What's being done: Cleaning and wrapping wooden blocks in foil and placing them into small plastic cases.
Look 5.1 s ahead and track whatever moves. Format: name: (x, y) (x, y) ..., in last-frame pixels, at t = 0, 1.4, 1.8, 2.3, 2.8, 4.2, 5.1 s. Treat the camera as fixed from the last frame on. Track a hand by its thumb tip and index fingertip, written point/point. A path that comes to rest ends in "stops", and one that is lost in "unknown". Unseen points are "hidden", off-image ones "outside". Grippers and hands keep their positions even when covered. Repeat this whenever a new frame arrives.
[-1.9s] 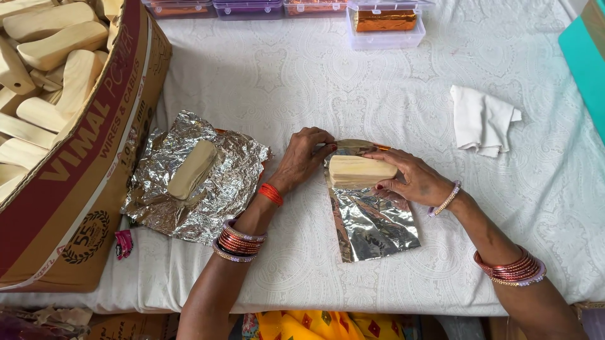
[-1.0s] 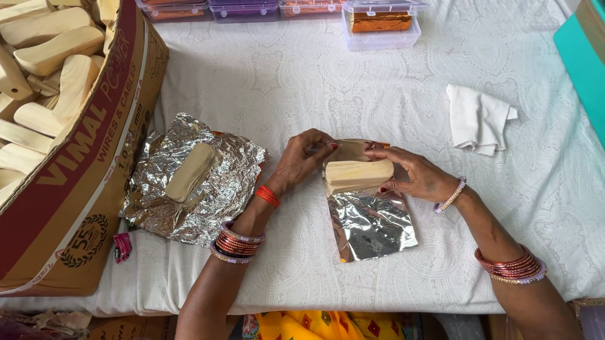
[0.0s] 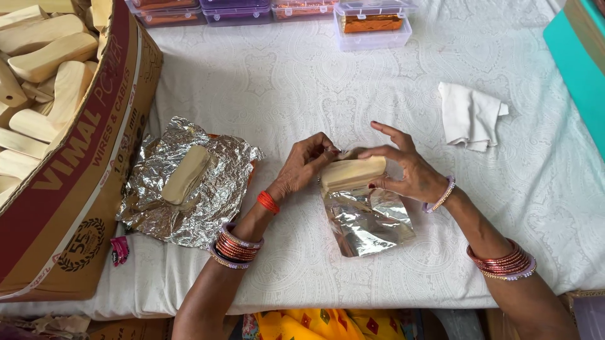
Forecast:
pale wooden block: (354, 172) (359, 169) (355, 172) (354, 172) (354, 176) (339, 179) (341, 176)
orange and silver foil sheet: (366, 208) (365, 209) (365, 210) (366, 209) (365, 203) (352, 211) (356, 201)
left hand: (332, 149)/(333, 154) (344, 182)/(340, 168) (339, 163)/(337, 162) (337, 164)/(337, 160) (343, 182)/(344, 172) (353, 173)/(349, 144) (360, 176)/(344, 148)
right hand: (371, 190)/(364, 157) (369, 186)/(369, 139) (368, 183)/(363, 147) (369, 178)/(364, 158) (375, 174)/(371, 166) (357, 206)/(351, 198) (368, 272)/(347, 246)

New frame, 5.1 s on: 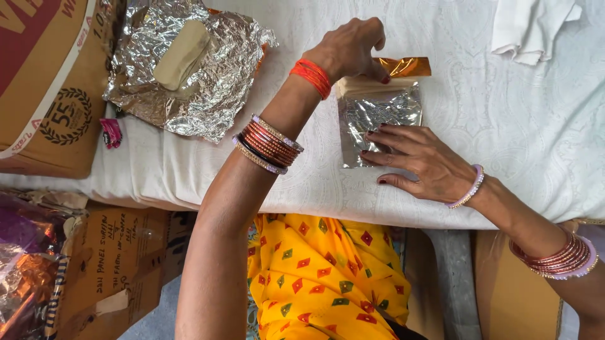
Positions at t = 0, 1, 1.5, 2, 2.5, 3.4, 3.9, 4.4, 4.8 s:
orange and silver foil sheet: (380, 111) (385, 109) (383, 111) (385, 114) (384, 110) (384, 114) (395, 114) (391, 117) (384, 118)
left hand: (388, 84)/(374, 47) (377, 112)/(376, 74) (377, 116)/(379, 75) (380, 121)/(385, 76) (368, 125)/(379, 61) (377, 122)/(377, 82) (381, 122)/(379, 87) (378, 118)/(383, 88) (370, 137)/(385, 90)
right hand: (381, 187)/(364, 159) (378, 181)/(361, 155) (404, 137)/(393, 114) (394, 120)/(392, 68) (391, 122)/(390, 80) (392, 122)/(396, 82) (416, 133)/(424, 61) (402, 121)/(395, 86) (396, 129)/(390, 98)

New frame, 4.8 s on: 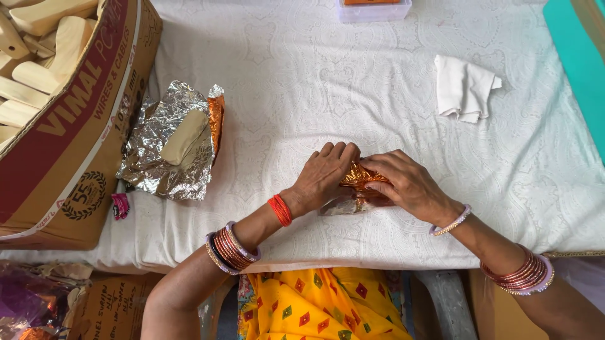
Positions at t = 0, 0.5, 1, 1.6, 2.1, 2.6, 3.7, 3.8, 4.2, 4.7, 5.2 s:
orange and silver foil sheet: (359, 180) (358, 182) (371, 193) (372, 194) (359, 198) (359, 203) (358, 173) (357, 157) (352, 160) (354, 161) (345, 139)
clear plastic case with hinged lid: (373, 9) (373, 9) (373, 9) (373, 9) (373, 9) (373, 9) (373, 9) (373, 9) (373, 9) (375, 33) (374, 94)
left hand: (351, 197)/(356, 157) (359, 185)/(349, 171) (359, 202)/(348, 179) (362, 213)/(357, 182) (346, 225)/(349, 177) (345, 226)/(343, 190) (338, 197)/(338, 164) (335, 184)/(335, 153) (333, 176)/(333, 156) (334, 182)/(333, 159) (327, 161)/(331, 141)
right hand: (371, 189)/(361, 164) (370, 192)/(364, 168) (377, 187)/(364, 165) (378, 210)/(369, 182) (376, 217)/(364, 187) (378, 223)/(365, 192) (416, 126)/(414, 97) (428, 84)/(426, 64) (388, 28)/(388, 6) (381, 60)/(377, 53) (396, 127)/(380, 112)

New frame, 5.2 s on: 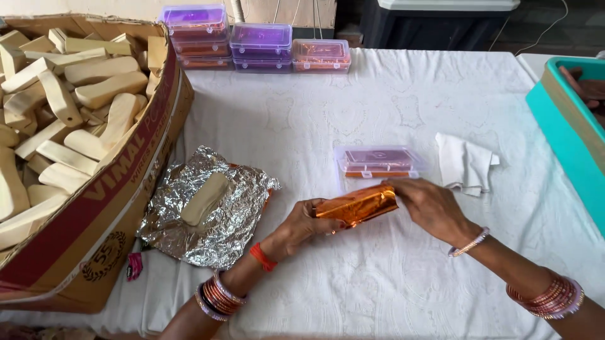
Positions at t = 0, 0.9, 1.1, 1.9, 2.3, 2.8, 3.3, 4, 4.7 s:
orange and silver foil sheet: (355, 207) (354, 217) (361, 224) (375, 214) (378, 182) (377, 170) (373, 175) (373, 178) (379, 177)
clear plastic case with hinged lid: (378, 167) (378, 167) (378, 167) (378, 167) (390, 172) (389, 172) (388, 173) (385, 173) (376, 174)
left hand: (340, 228)/(342, 208) (348, 237)/(347, 217) (352, 247)/(349, 222) (345, 170)/(359, 153) (358, 143)/(360, 135) (360, 146)/(360, 139) (358, 153)/(358, 146) (356, 164)/(357, 156) (352, 201)/(357, 183)
right hand: (402, 197)/(387, 184) (371, 237)/(361, 218) (375, 246)/(368, 229) (390, 231)/(387, 207) (388, 200)/(390, 173) (384, 188)/(385, 162) (382, 189)/(381, 166) (390, 191)/(383, 181) (403, 201)/(398, 171)

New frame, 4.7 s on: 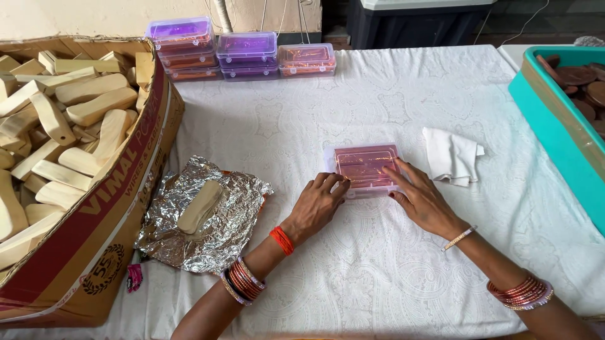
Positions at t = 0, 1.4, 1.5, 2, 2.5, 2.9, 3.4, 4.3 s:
orange and silver foil sheet: (367, 174) (369, 165) (369, 152) hidden hidden hidden hidden hidden
clear plastic case with hinged lid: (364, 171) (367, 160) (368, 147) (376, 76) (371, 58) (370, 36) (308, 41) (304, 49)
left hand: (342, 199)/(346, 181) (329, 193)/(322, 179) (328, 192)/(321, 179) (326, 192)/(322, 183) (325, 200)/(324, 192) stops
right hand: (392, 195)/(385, 167) (389, 184)/(386, 161) (391, 171)/(388, 147) (387, 98)/(393, 79) (379, 71)/(385, 58) (376, 54)/(383, 38) (320, 59)/(323, 43) (317, 90)/(328, 53)

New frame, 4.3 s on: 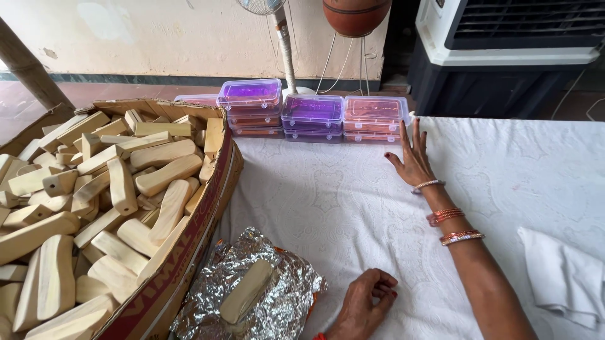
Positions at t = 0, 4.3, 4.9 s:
pale wooden block: hidden (420, 256) (424, 287)
left hand: (390, 296)/(391, 285) (412, 239)/(401, 231) (425, 250)/(422, 250)
right hand: (384, 155)/(402, 120) outside outside

